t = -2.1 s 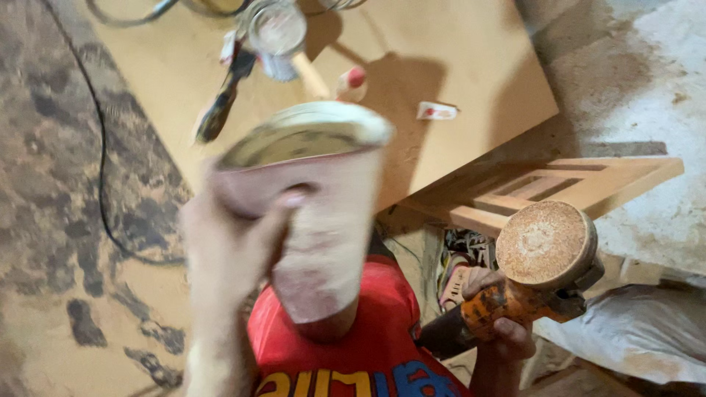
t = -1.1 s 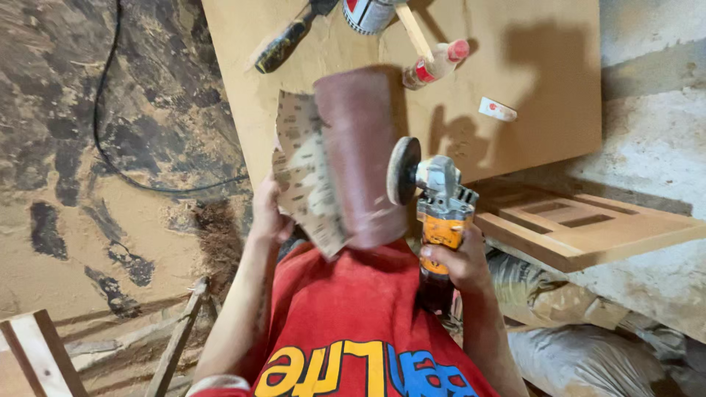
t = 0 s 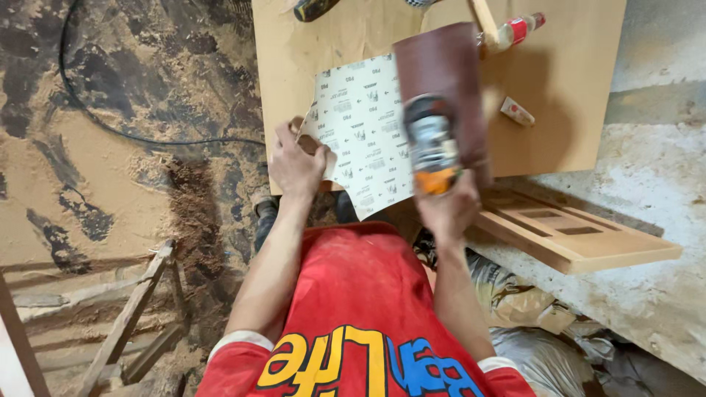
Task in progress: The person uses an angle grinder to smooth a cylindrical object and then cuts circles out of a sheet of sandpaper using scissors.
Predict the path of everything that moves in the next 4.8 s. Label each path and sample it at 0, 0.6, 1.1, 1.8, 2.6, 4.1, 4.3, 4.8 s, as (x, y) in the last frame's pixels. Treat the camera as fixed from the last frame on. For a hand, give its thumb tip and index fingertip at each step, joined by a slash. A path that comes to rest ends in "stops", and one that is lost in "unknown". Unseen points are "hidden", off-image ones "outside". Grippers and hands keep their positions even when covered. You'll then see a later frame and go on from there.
maroon sandpaper roll with printed backing: (403, 116) (433, 118) (386, 119) (367, 124) (364, 117) (381, 78) (381, 78) (371, 91)
orange angle grinder: (436, 168) (400, 166) (359, 152) (355, 141) (352, 142) (318, 140) (322, 141) (328, 133)
green pencil: hidden (418, 175) (379, 155) (376, 147) (370, 148) (347, 149) (398, 133) (383, 144)
left hand: (323, 149)/(290, 127) (333, 154)/(303, 119) (335, 166)/(292, 114) (332, 168)/(292, 119) (335, 164)/(289, 118) (366, 184)/(325, 177) (368, 179)/(325, 176) (376, 176)/(332, 170)
right hand: (418, 177)/(452, 173) (386, 187)/(411, 175) (349, 175)/(378, 163) (341, 166)/(370, 153) (338, 167)/(365, 153) (321, 159)/(348, 139) (376, 141)/(391, 123) (354, 158)/(374, 122)

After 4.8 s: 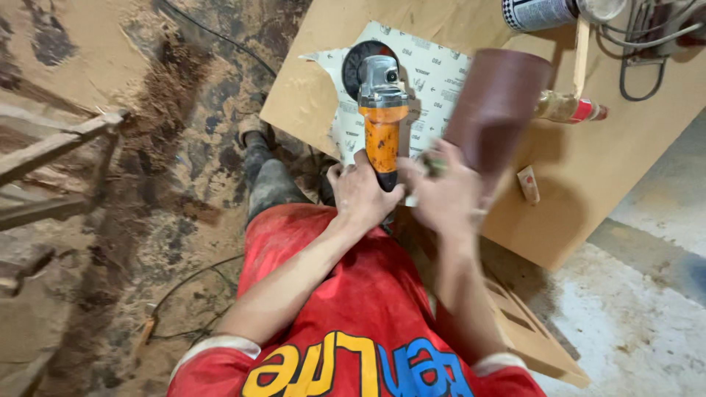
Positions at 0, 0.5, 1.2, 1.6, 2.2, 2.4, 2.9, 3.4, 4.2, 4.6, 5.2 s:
maroon sandpaper roll with printed backing: (469, 116) (442, 116) (504, 135) (507, 127) (529, 124) (529, 124) (529, 124) (529, 124) (529, 124) (549, 98) (514, 69)
orange angle grinder: (382, 119) (388, 125) (430, 156) (413, 158) (414, 152) (422, 154) (419, 155) (421, 148) (409, 145) (413, 147) (416, 143)
green pencil: (434, 165) (397, 146) (436, 180) (420, 179) (420, 176) (425, 177) (422, 177) (505, 203) (473, 72) (532, 88) (416, 55)
left hand: (400, 187)/(362, 156) (327, 166)/(320, 169) (360, 104)/(341, 88) (351, 111)/(351, 110) (431, 218)/(399, 174) (431, 217)/(403, 184) (422, 214)/(396, 177) (418, 201)/(391, 171) (406, 203)/(378, 175) (411, 201)/(383, 175) (412, 203)/(383, 177)
right hand: (401, 163)/(435, 139) (368, 152)/(402, 142) (407, 181)/(442, 170) (390, 180)/(420, 168) (392, 177)/(422, 166) (396, 177)/(422, 169) (392, 176)/(423, 174) (511, 177)/(500, 178) (500, 61)/(484, 65) (535, 79)/(527, 71) (407, 66)/(407, 53)

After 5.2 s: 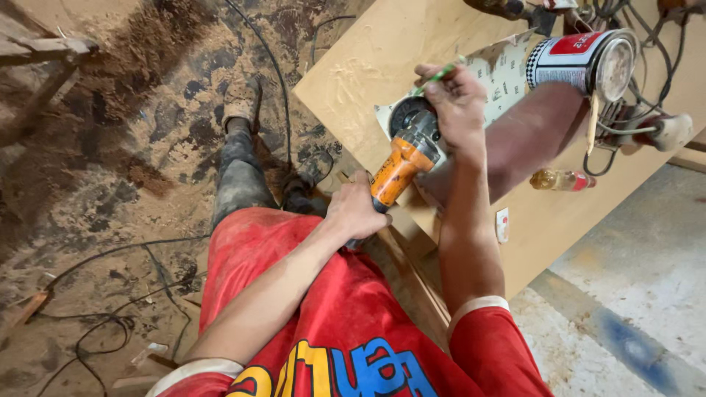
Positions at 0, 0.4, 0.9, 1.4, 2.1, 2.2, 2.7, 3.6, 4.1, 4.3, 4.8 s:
orange angle grinder: (406, 160) (405, 163) (404, 163) (404, 162) (403, 161) (404, 161) (405, 161) (400, 168) (394, 178) (397, 186) (390, 190)
green pencil: (438, 76) (409, 99) (400, 102) (425, 88) (432, 88) (418, 86) (424, 83) (457, 116) (462, 140) (460, 160) (447, 186)
left hand: (386, 218)/(362, 184) (384, 218)/(363, 186) (387, 219)/(361, 180) (385, 218)/(362, 184) (385, 219)/(360, 186) (385, 219)/(360, 186) (384, 218)/(360, 183) (379, 223)/(354, 189) (365, 228)/(351, 195) (367, 230)/(353, 194) (350, 232)/(342, 189)
right hand: (426, 83)/(429, 72) (396, 100)/(401, 96) (391, 114)/(394, 109) (413, 88)/(417, 86) (422, 89)/(424, 89) (403, 92)/(406, 90) (413, 86)/(417, 85) (453, 109)/(453, 115) (457, 136)/(458, 138) (463, 151)/(463, 152) (449, 180)/(448, 180)

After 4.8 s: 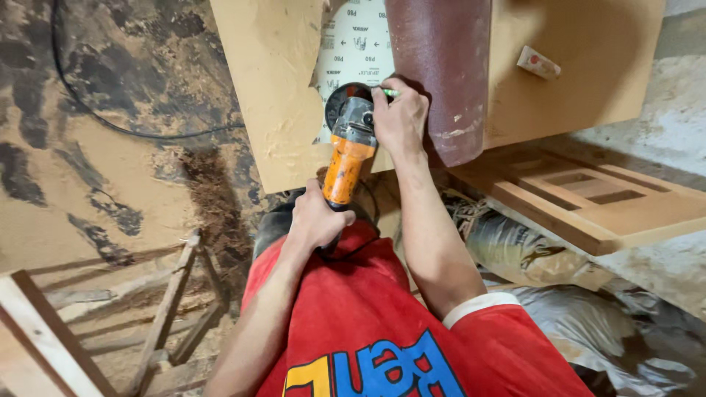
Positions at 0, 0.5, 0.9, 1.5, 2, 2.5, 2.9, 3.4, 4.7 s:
maroon sandpaper roll with printed backing: (425, 61) (425, 61) (425, 61) (425, 61) (425, 61) (425, 61) (425, 61) (367, 95) outside
orange angle grinder: (350, 152) (336, 169) (339, 160) (329, 103) (331, 113) (260, 87) (245, 128) (261, 109) outside
green pencil: (386, 92) (407, 141) (406, 182) (409, 169) (394, 192) (465, 216) (468, 89) stops
left hand: (351, 217)/(319, 192) (336, 223)/(313, 184) (336, 214)/(318, 178) (336, 163)/(338, 131) (333, 170)/(342, 137) (306, 173)/(303, 156) (281, 200)/(260, 172) (297, 159)/(272, 143) (106, 79)/(106, 69)
right hand: (377, 89)/(381, 86) (403, 134)/(406, 129) (403, 173)/(411, 167) (412, 163)/(409, 160) (398, 175)/(394, 174) (460, 210)/(462, 208) (454, 122)/(472, 106) (354, 192)/(420, 131) (206, 71)/(244, 60)

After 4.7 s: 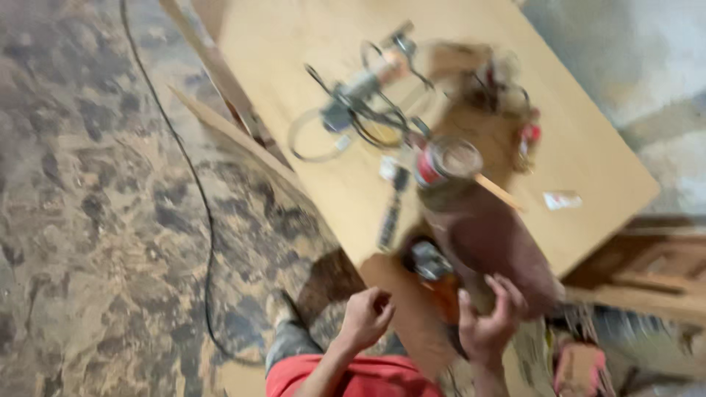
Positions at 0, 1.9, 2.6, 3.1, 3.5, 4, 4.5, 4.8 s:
maroon sandpaper roll with printed backing: (485, 245) (485, 245) (485, 245) (485, 245) (480, 232) (517, 257) (572, 282) (585, 298)
white and blue scissors: hidden (327, 143) (187, 197) (387, 322) (548, 373) (568, 386) outside outside
left hand: (389, 300)/(386, 293) (157, 232)/(153, 244) (191, 200)/(195, 222) (382, 313)/(380, 312) (459, 288)/(440, 281) (494, 306)/(483, 281) (506, 361)/(494, 337) (536, 372)/(525, 343)
right hand: (462, 286)/(486, 275) (313, 137)/(329, 137) (161, 242)/(205, 233) (359, 369)/(378, 340) (531, 388)/(539, 377) (552, 395)/(554, 383) outside outside

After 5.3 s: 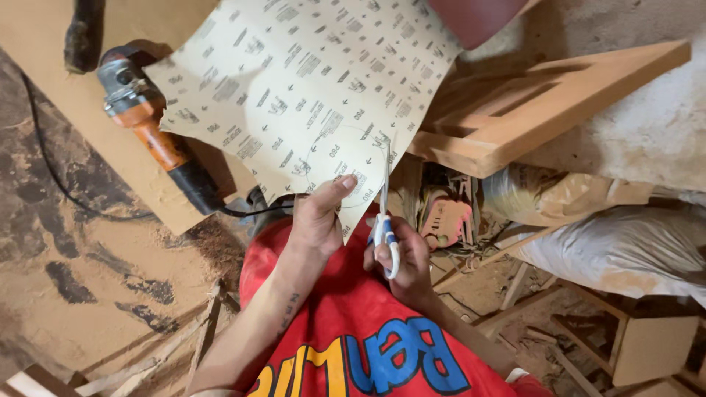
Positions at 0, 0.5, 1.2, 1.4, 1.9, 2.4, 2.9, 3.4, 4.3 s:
maroon sandpaper roll with printed backing: (325, 94) (326, 92) (324, 96) (322, 98) (320, 99) (319, 103) (324, 108) stops
white and blue scissors: (384, 215) (388, 212) (392, 214) (392, 210) (391, 206) (391, 202) (383, 208) (374, 215) (367, 209)
left hand: (351, 182)/(358, 161) (358, 181)/(355, 160) (364, 186)/(358, 162) (362, 189)/(352, 163) (360, 193)/(351, 172) (357, 197)/(345, 172) (345, 201)/(333, 178) (338, 210)/(327, 188) (330, 214)/(318, 190)
right hand: (382, 249)/(373, 224) (378, 242)/(376, 220) (381, 240)/(380, 225) (382, 237)/(380, 223) (386, 233)/(381, 219) (390, 229)/(384, 220) (387, 238)/(378, 224) (383, 238)/(368, 233) (377, 235)/(374, 218)

